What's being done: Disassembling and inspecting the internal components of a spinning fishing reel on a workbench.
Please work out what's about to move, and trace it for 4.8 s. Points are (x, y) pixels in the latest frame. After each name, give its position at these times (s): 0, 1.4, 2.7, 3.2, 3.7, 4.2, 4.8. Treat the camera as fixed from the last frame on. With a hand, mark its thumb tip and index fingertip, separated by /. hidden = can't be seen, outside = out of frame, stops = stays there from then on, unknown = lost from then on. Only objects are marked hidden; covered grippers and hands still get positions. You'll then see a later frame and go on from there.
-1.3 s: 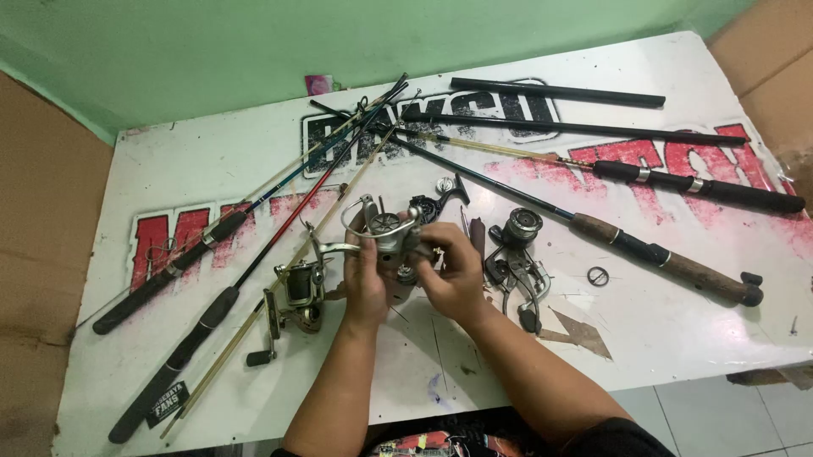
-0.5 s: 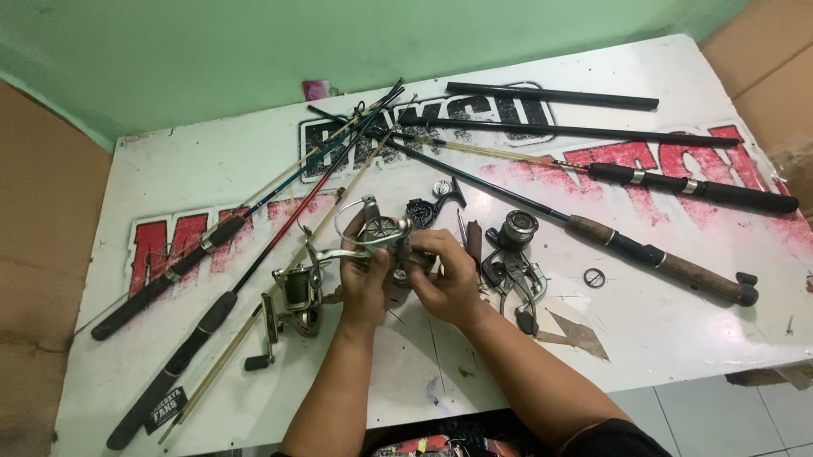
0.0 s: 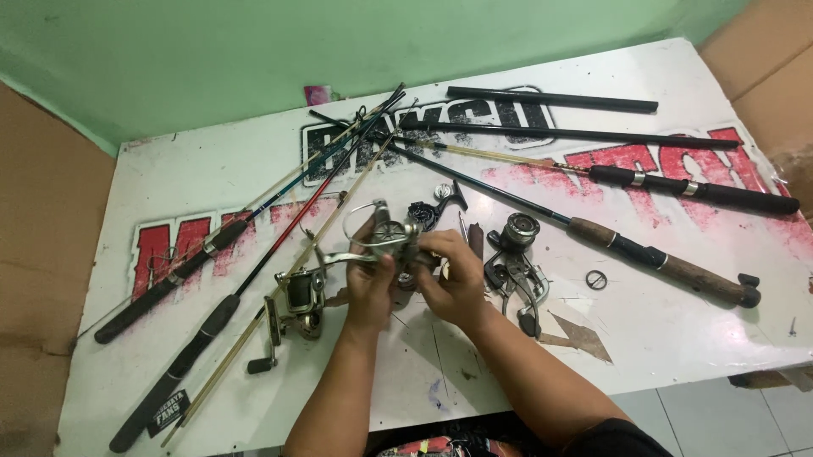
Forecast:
small gray cleaning rag: (418, 255) (409, 256) (419, 227) (410, 234) (407, 229) (415, 235) (406, 233)
left hand: (394, 262)/(380, 221) (376, 256)/(374, 224) (393, 262)/(380, 233) (388, 253)/(378, 230) (394, 252)/(378, 227) (377, 248)/(379, 226) (380, 254)/(376, 233)
right hand: (411, 259)/(414, 246) (408, 259)/(414, 244) (414, 242)/(417, 231) (400, 260)/(396, 254) (408, 244)/(404, 236) (407, 257)/(402, 249) (401, 262)/(391, 259)

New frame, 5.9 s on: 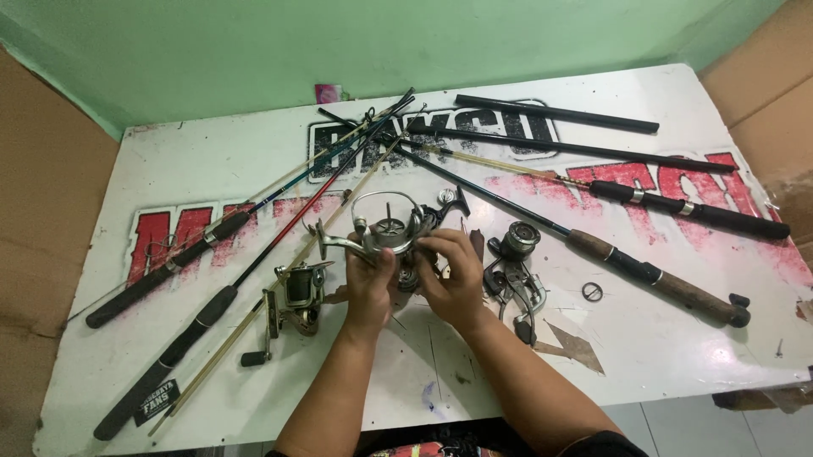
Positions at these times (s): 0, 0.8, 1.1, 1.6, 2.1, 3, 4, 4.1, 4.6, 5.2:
small gray cleaning rag: (422, 235) (424, 249) (425, 249) (425, 249) (430, 253) hidden hidden hidden hidden (433, 252)
left hand: (395, 252)/(381, 234) (380, 245)/(381, 221) (388, 243)/(387, 215) (407, 256)/(384, 222) (406, 249)/(381, 215) (402, 262)/(382, 220) (406, 272)/(392, 234) (396, 251)/(386, 228) (397, 249)/(391, 236) (414, 258)/(387, 230)
right hand: (415, 250)/(418, 240) (418, 255)/(421, 250) (420, 256)/(425, 248) (424, 251)/(433, 247) (422, 251)/(431, 246) (417, 260)/(422, 253) (410, 266)/(405, 261) (411, 261)/(407, 254) (415, 255)/(414, 245) (432, 251)/(437, 240)

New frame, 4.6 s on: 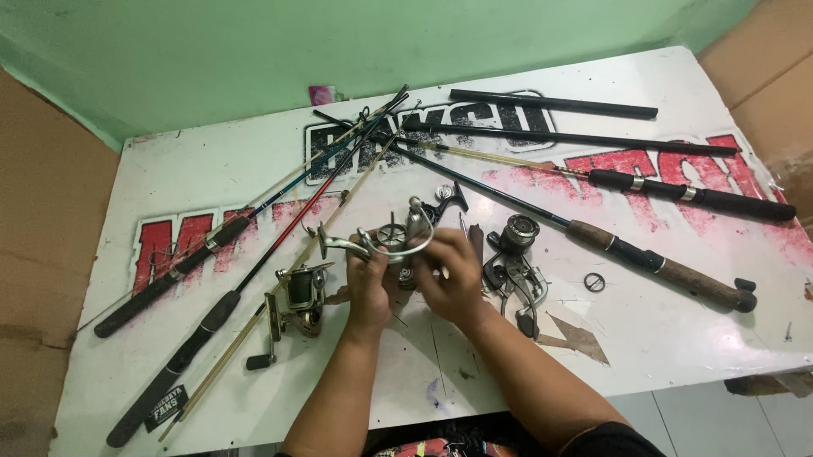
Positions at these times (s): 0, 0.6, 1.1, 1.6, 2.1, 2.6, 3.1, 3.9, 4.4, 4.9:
small gray cleaning rag: hidden (430, 249) (424, 251) (420, 253) (422, 240) (416, 230) (416, 230) (418, 240) (412, 233) (411, 231)
left hand: (394, 247)/(388, 235) (412, 255)/(384, 229) (388, 248)/(380, 221) (373, 248)/(378, 216) (402, 258)/(396, 227) (386, 252)/(388, 226) (394, 258)/(394, 230) (393, 266)/(383, 233) (396, 266)/(388, 235) (389, 265)/(382, 232)
right hand: (412, 252)/(411, 243) (429, 248)/(434, 237) (417, 255)/(422, 247) (413, 259)/(422, 246) (421, 246)/(420, 234) (412, 257)/(407, 248) (413, 256)/(409, 248) (417, 250)/(415, 242) (411, 263)/(406, 258) (415, 260)/(408, 251)

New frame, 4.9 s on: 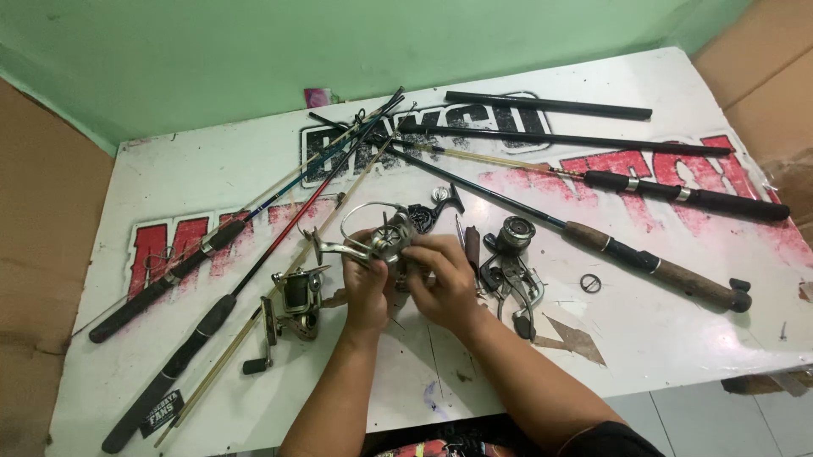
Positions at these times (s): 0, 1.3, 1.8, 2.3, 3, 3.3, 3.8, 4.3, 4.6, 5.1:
small gray cleaning rag: (405, 232) (411, 231) (405, 239) (403, 244) (405, 242) (407, 243) (405, 247) (416, 245) (429, 239) (416, 251)
left hand: (383, 266)/(376, 234) (380, 263)/(383, 236) (394, 259)/(387, 228) (374, 250)/(371, 226) (383, 253)/(369, 234) (396, 255)/(379, 232) (393, 252)/(378, 229) (386, 254)/(376, 233) (400, 258)/(392, 235) (373, 254)/(384, 226)
right hand: (410, 261)/(403, 252) (411, 260)/(404, 252) (408, 263)/(401, 256) (397, 272)/(389, 264) (400, 272)/(393, 263) (403, 271)/(396, 263) (396, 274)/(386, 269) (420, 250)/(416, 242) (429, 247)/(431, 237) (418, 257)/(420, 247)

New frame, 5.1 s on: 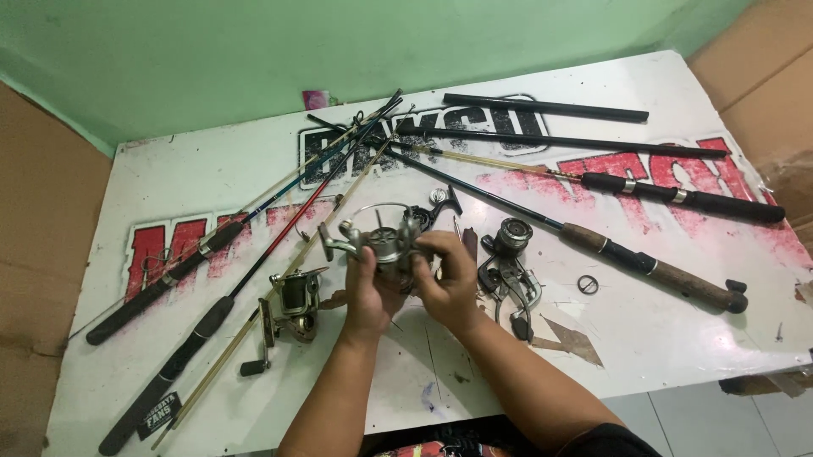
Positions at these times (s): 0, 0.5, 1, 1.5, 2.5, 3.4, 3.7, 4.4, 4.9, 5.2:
silver spinning reel body: (384, 246) (399, 244) (402, 238) (394, 237) (380, 240) (379, 245) (380, 247) (378, 250) stops
small gray cleaning rag: (414, 250) (430, 238) (431, 238) (426, 254) (437, 215) (424, 219) (425, 221) (419, 231) (404, 244) (403, 245)
left hand: (371, 253)/(382, 226) (387, 252)/(386, 219) (398, 270)/(386, 233) (407, 261)/(382, 223) (370, 243)/(368, 223) (375, 253)/(368, 229) (372, 253)/(366, 231) (371, 252)/(371, 230) (372, 252)/(361, 231) (370, 256)/(363, 233)
right hand: (416, 256)/(418, 246) (429, 245)/(432, 233) (434, 242)/(433, 224) (411, 258)/(419, 242) (436, 232)/(433, 222) (430, 236)/(421, 222) (423, 240)/(419, 228) (418, 246)/(413, 235) (406, 266)/(396, 253) (403, 260)/(393, 254)

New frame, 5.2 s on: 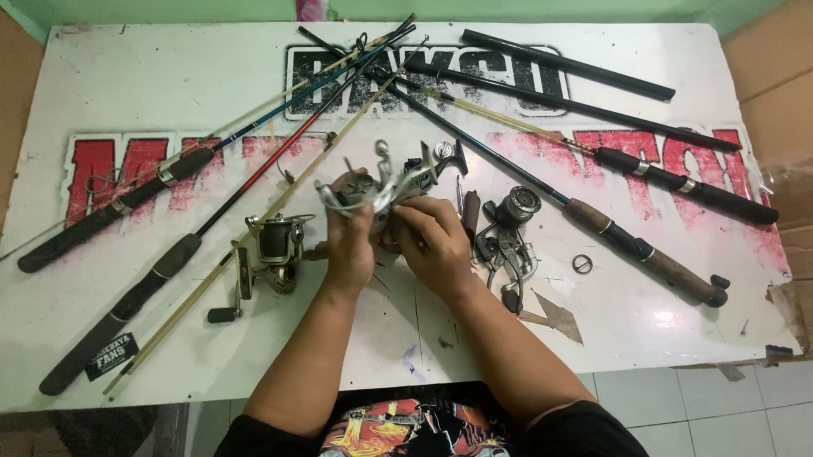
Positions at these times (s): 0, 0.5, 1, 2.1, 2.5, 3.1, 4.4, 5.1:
silver spinning reel body: (370, 198) (379, 209) (374, 203) (376, 193) (380, 197) (381, 201) (368, 194) (345, 190)
small gray cleaning rag: (405, 197) (421, 204) (403, 206) (417, 191) (430, 183) (449, 183) (433, 204) (421, 211)
left hand: (366, 205)/(359, 177) (378, 218)/(373, 187) (376, 215)/(367, 182) (382, 203)/(373, 194) (376, 201)/(370, 187) (375, 212)/(372, 190) (362, 193)/(353, 175) (324, 181)/(323, 163)
right hand: (402, 214)/(394, 207) (422, 209)/(419, 199) (402, 221)/(393, 213) (410, 206)/(398, 199) (430, 199)/(419, 192) (447, 189)/(450, 180) (432, 207)/(438, 193) (413, 210)/(414, 198)

